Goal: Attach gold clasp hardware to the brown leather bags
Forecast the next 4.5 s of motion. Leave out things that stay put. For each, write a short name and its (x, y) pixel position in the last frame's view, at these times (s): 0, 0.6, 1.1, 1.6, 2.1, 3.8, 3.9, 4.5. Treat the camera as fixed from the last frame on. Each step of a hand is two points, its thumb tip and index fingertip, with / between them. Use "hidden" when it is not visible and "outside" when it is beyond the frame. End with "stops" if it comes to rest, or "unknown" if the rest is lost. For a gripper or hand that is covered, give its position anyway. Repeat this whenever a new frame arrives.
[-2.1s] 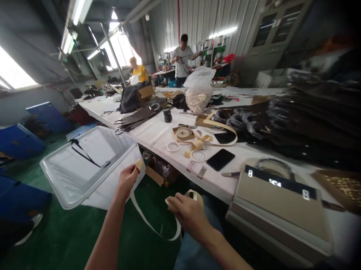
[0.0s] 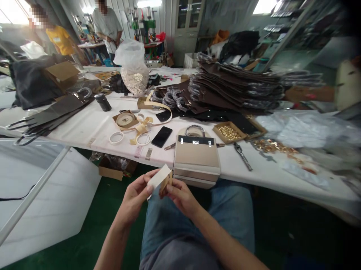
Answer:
cream tape strip with tan backing: (160, 178) (181, 169) (188, 165) (196, 140) (196, 140) (160, 155) (162, 160) (182, 149)
left hand: (153, 185)/(152, 188) (175, 174)/(174, 176) (187, 167)/(186, 170) (193, 140)/(188, 143) (192, 138)/(188, 140) (163, 133)/(159, 145) (166, 139)/(163, 149) (181, 151)/(181, 155)
right hand: (168, 186)/(162, 189) (190, 183)/(192, 166) (197, 162)/(197, 164) (203, 141)/(201, 142) (202, 141)/(200, 142) (195, 147)/(194, 139) (193, 148)/(192, 140) (188, 147)/(188, 145)

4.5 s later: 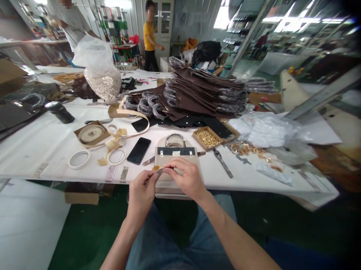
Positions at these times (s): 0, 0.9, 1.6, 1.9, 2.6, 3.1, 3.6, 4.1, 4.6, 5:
cream tape strip with tan backing: (158, 172) (160, 166) (162, 169) (163, 171) (187, 191) (196, 186) (198, 184) (198, 180) (196, 178) (196, 177)
left hand: (158, 174)/(159, 177) (163, 169)/(161, 183) (164, 174)/(165, 185) (172, 185)/(171, 201) (195, 195)/(190, 202) (203, 188)/(200, 197) (202, 182)/(203, 194) (204, 182)/(203, 194) unknown
right hand: (165, 170)/(164, 168) (162, 150)/(162, 154) (161, 156)/(160, 154) (162, 156)/(161, 155) (190, 183)/(189, 175) (196, 180)/(196, 184) (197, 176)/(197, 172) (201, 163)/(199, 161) (196, 152)/(193, 148) (195, 151)/(192, 149)

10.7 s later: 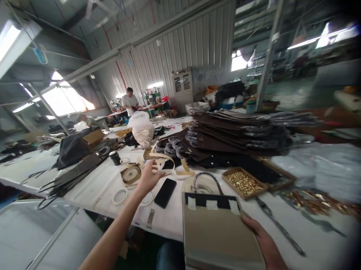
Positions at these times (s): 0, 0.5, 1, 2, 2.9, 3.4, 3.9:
cream tape strip with tan backing: (165, 164) (158, 172) stops
brown leather bag panel with handle: hidden hidden (202, 240) (198, 232) (161, 253) stops
small thin white tape roll: (147, 198) (147, 198) (147, 198) (147, 198) (143, 194) (155, 206) (154, 211)
left hand: (166, 173)/(159, 161) outside/(183, 236) (172, 214)/(189, 211) (165, 216)/(162, 212) (143, 204)/(144, 206) (151, 218)/(152, 223) (153, 215)/(155, 210)

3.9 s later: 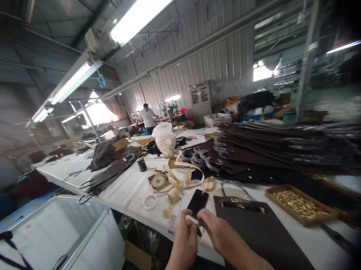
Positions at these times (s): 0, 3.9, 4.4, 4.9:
brown leather bag panel with handle: (257, 234) hidden (327, 257) (284, 241)
small thin white tape roll: (193, 221) hidden (164, 205) (164, 205)

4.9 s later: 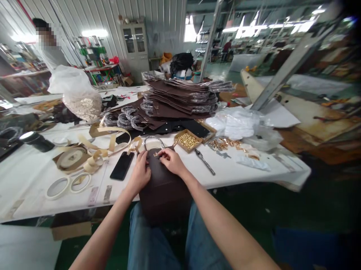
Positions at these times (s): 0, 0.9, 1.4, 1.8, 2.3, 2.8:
left hand: (147, 167)/(149, 151) (151, 166)/(155, 153) (152, 166)/(156, 154) (153, 166)/(156, 154) (153, 166)/(156, 154) (149, 166)/(152, 158)

